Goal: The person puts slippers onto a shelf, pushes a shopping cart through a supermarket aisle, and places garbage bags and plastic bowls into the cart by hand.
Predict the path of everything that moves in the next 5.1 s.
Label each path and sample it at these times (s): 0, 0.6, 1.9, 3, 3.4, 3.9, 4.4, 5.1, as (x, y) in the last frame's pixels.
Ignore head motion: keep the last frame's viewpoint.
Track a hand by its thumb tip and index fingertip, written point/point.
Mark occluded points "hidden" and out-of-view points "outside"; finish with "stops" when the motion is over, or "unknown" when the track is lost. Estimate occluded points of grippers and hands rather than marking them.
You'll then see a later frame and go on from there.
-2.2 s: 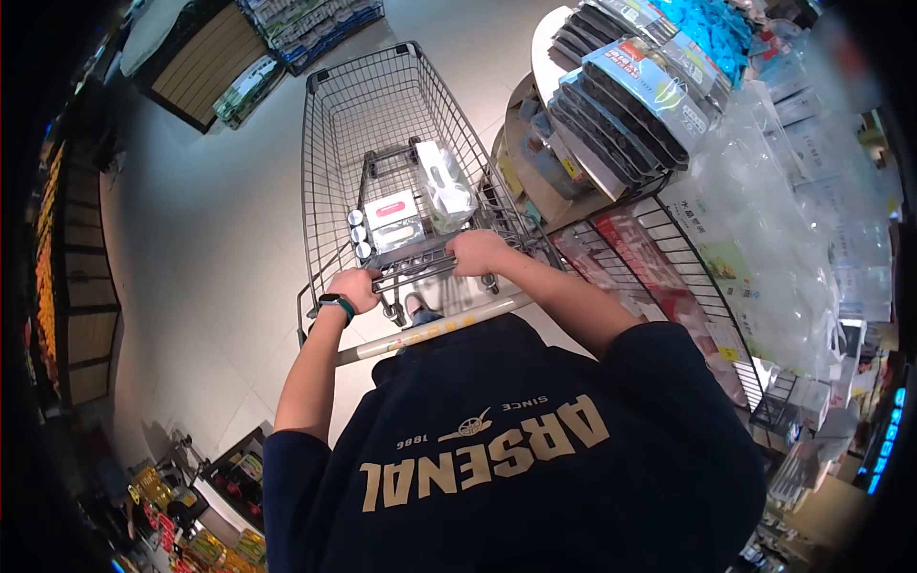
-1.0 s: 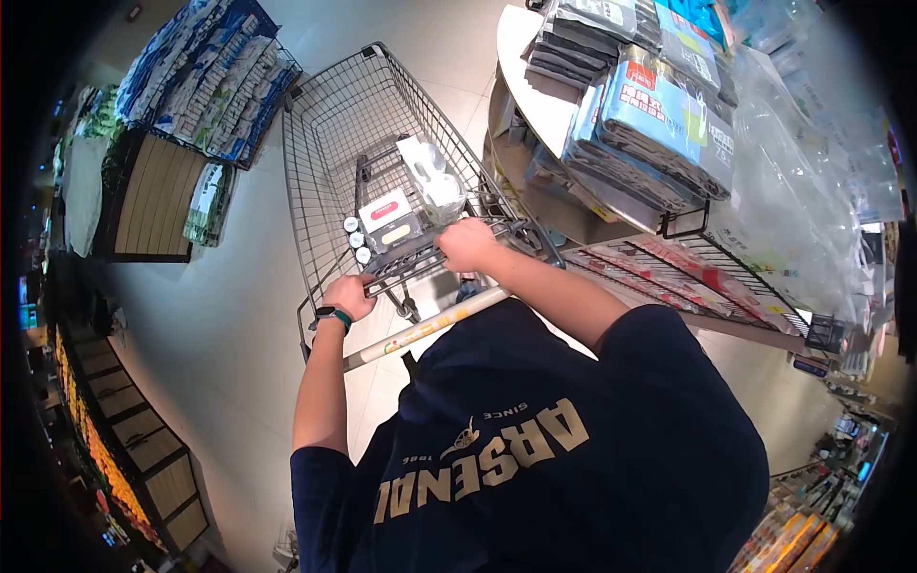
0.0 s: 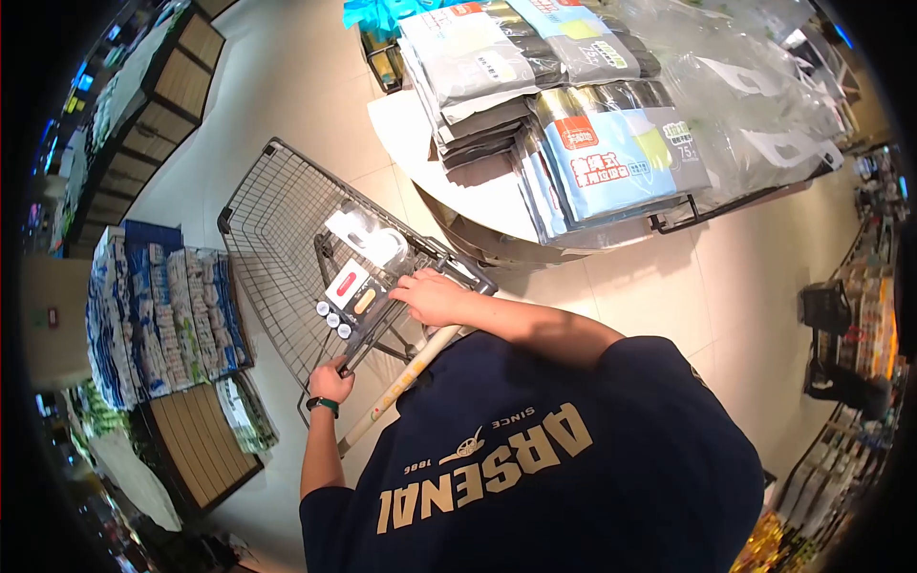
metal shopping cart: (327, 258) (325, 223) (324, 212) stops
blue and gray garbage bag pack: (619, 150) (619, 150) (563, 239) (368, 321) (388, 300) (442, 332) (439, 314) (422, 288)
left hand: (345, 371)/(343, 358) (335, 334)/(328, 312) (495, 254)/(504, 219) (360, 340)/(338, 298) (346, 330)/(377, 296) (354, 332)/(394, 321) (387, 315)/(400, 312) (357, 284)/(367, 287)
right hand: (415, 309)/(395, 294) (415, 300)/(411, 286) (612, 290)/(607, 260) (345, 382)/(385, 323) (411, 357)/(427, 325) (487, 375)/(493, 342) (474, 325)/(479, 314) (460, 299)/(466, 288)

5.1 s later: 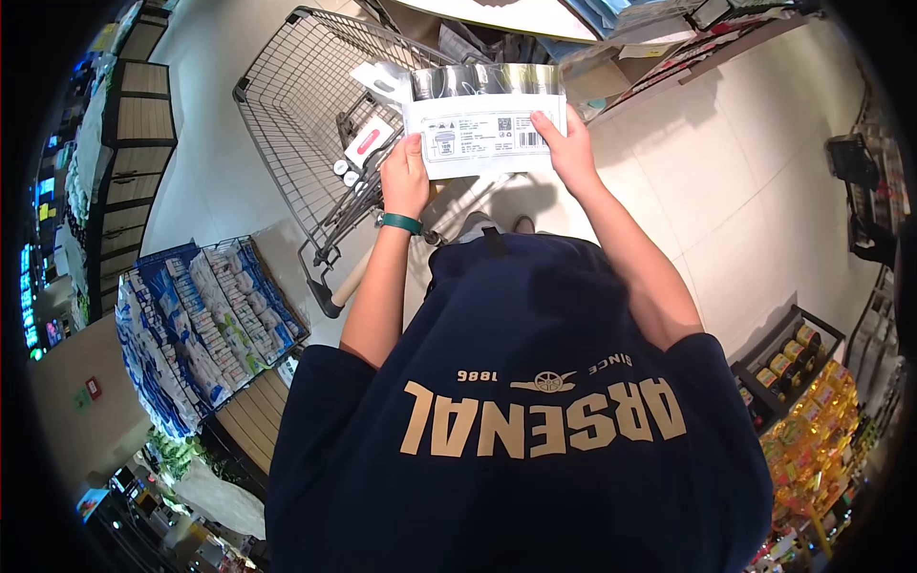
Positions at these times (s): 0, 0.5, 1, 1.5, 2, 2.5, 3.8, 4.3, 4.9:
blue and gray garbage bag pack: (486, 122) (486, 123) (485, 121) (487, 120) (487, 119) (489, 119) (426, 145) (454, 193) (302, 154)
left hand: (413, 135)/(422, 143) (412, 133)/(424, 138) (412, 131)/(423, 135) (414, 130)/(423, 136) (413, 129)/(424, 136) (413, 129)/(422, 135) (416, 187)/(410, 151) (412, 197)/(415, 168) (292, 188)/(306, 176)

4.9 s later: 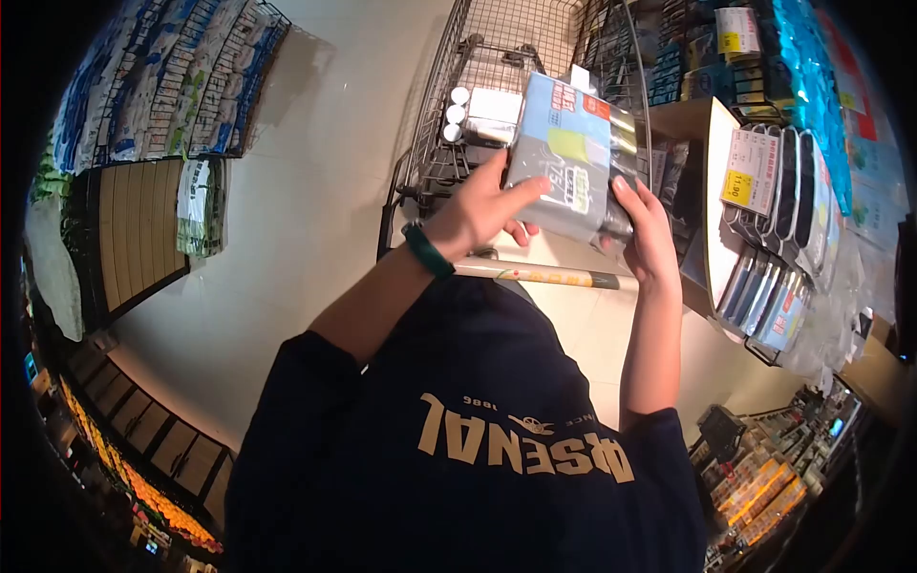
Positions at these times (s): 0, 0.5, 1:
blue and gray garbage bag pack: (570, 158) (514, 80) (487, 54)
left hand: (546, 183)/(543, 169) (500, 78)/(499, 87) (472, 63)/(462, 63)
right hand: (619, 179)/(606, 177) (544, 76)/(533, 90) (512, 50)/(511, 56)

